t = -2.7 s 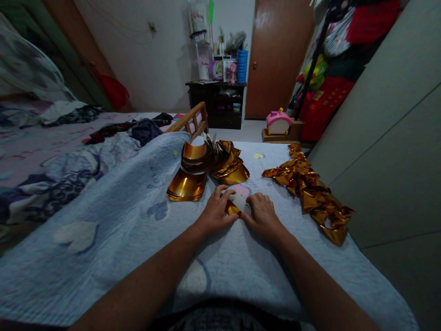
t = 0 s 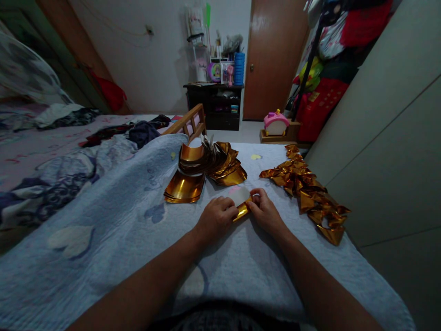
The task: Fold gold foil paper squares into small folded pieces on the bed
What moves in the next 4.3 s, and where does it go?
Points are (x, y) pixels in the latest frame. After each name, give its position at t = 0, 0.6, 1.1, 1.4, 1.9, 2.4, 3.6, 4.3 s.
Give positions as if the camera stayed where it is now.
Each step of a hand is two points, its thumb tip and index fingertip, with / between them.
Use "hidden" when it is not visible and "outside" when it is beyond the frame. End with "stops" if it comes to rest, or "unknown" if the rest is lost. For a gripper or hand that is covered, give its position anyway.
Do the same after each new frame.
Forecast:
partly folded gold foil sheet with white backing: (238, 204) (241, 214) (241, 213) (241, 212) (239, 214) (238, 215) (238, 215) (236, 212)
left hand: (234, 214)/(236, 217) (234, 226)/(238, 227) (238, 222)/(239, 222) (236, 221)/(239, 221) (234, 226)/(236, 225) (236, 225)/(235, 226) (234, 223)/(234, 224) (232, 222)/(230, 223)
right hand: (248, 202)/(249, 197) (247, 209)/(244, 210) (249, 217)/(243, 218) (246, 224)/(243, 221) (241, 224)/(240, 222) (240, 223)/(238, 221) (240, 220)/(240, 223) (239, 219)/(238, 222)

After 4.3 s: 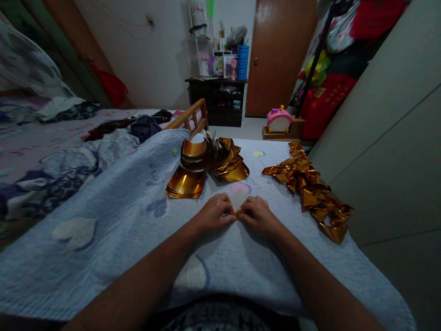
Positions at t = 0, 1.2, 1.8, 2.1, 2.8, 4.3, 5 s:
left hand: (234, 218)/(232, 219) (231, 214)/(230, 216) (234, 216)/(231, 216) (234, 215)/(231, 216) (233, 217)/(234, 215) (240, 220)/(241, 214) (237, 215)/(238, 199)
right hand: (240, 215)/(240, 219) (240, 214)/(241, 217) (241, 213)/(241, 213) (239, 213)/(240, 214) (245, 215)/(235, 207) (250, 206)/(244, 206) (249, 202)/(250, 201)

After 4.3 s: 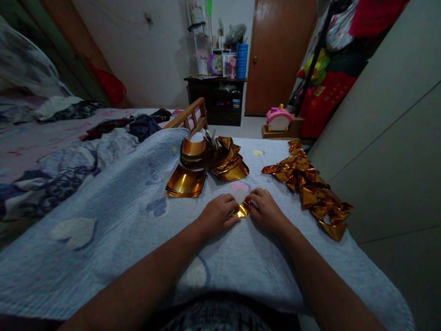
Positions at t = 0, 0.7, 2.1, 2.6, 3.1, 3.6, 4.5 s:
partly folded gold foil sheet with white backing: (242, 210) (241, 209) (237, 196) (242, 209) (242, 218) (243, 207) (237, 202)
left hand: (240, 219)/(240, 213) (237, 214)/(238, 198) (246, 205)/(240, 187) (238, 196)/(231, 180) (239, 202)/(234, 200) (235, 204)/(238, 205) (235, 201)/(237, 200)
right hand: (250, 205)/(244, 204) (249, 201)/(250, 200) (242, 192)/(241, 196) (243, 198)/(245, 201) (242, 202)/(244, 206) (250, 198)/(251, 195) (242, 214)/(235, 208)

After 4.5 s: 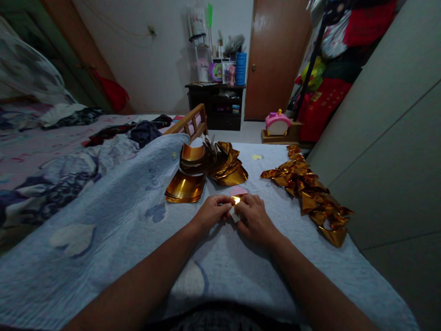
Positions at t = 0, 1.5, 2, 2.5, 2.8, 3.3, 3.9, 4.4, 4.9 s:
left hand: (234, 206)/(236, 205) (232, 214)/(235, 213) stops

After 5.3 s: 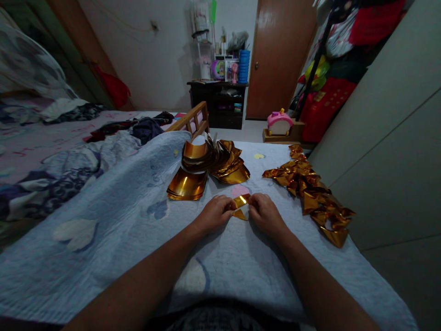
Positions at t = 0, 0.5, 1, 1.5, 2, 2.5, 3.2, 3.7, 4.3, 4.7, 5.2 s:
left hand: (230, 213)/(235, 212) (233, 213)/(235, 212) (234, 214)/(236, 213) (238, 213)/(237, 210) (235, 210)/(237, 204) (233, 208)/(237, 202) (231, 199)/(233, 203) (235, 199)/(235, 200) (238, 210)/(240, 203) (232, 200)/(238, 197) (236, 201)/(232, 195)
right hand: (253, 208)/(249, 207) (252, 202)/(249, 197) (250, 199)/(248, 197) (251, 198)/(249, 196) (252, 197)/(249, 199) (247, 200)/(246, 198) (249, 201)/(245, 195) (249, 200)/(244, 195) (245, 201)/(244, 199) (248, 198)/(249, 200) (245, 204)/(247, 202)

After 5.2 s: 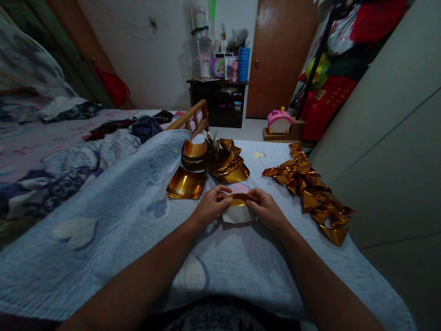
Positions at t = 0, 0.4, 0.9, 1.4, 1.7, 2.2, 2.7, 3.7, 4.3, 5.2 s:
left hand: (236, 200)/(232, 193) (234, 201)/(234, 198) (231, 201)/(237, 196) (233, 204)/(234, 205) (234, 208)/(235, 211) (234, 217)/(238, 215) (236, 228)/(238, 218) (238, 219)/(236, 220) (235, 216)/(235, 219) (235, 216)/(235, 218)
right hand: (244, 202)/(247, 200) (247, 203)/(246, 197) (247, 209)/(243, 209) (245, 213)/(240, 212) (245, 231)/(240, 225) (249, 225)/(238, 223) (246, 230)/(237, 225) (241, 218)/(243, 216) stops

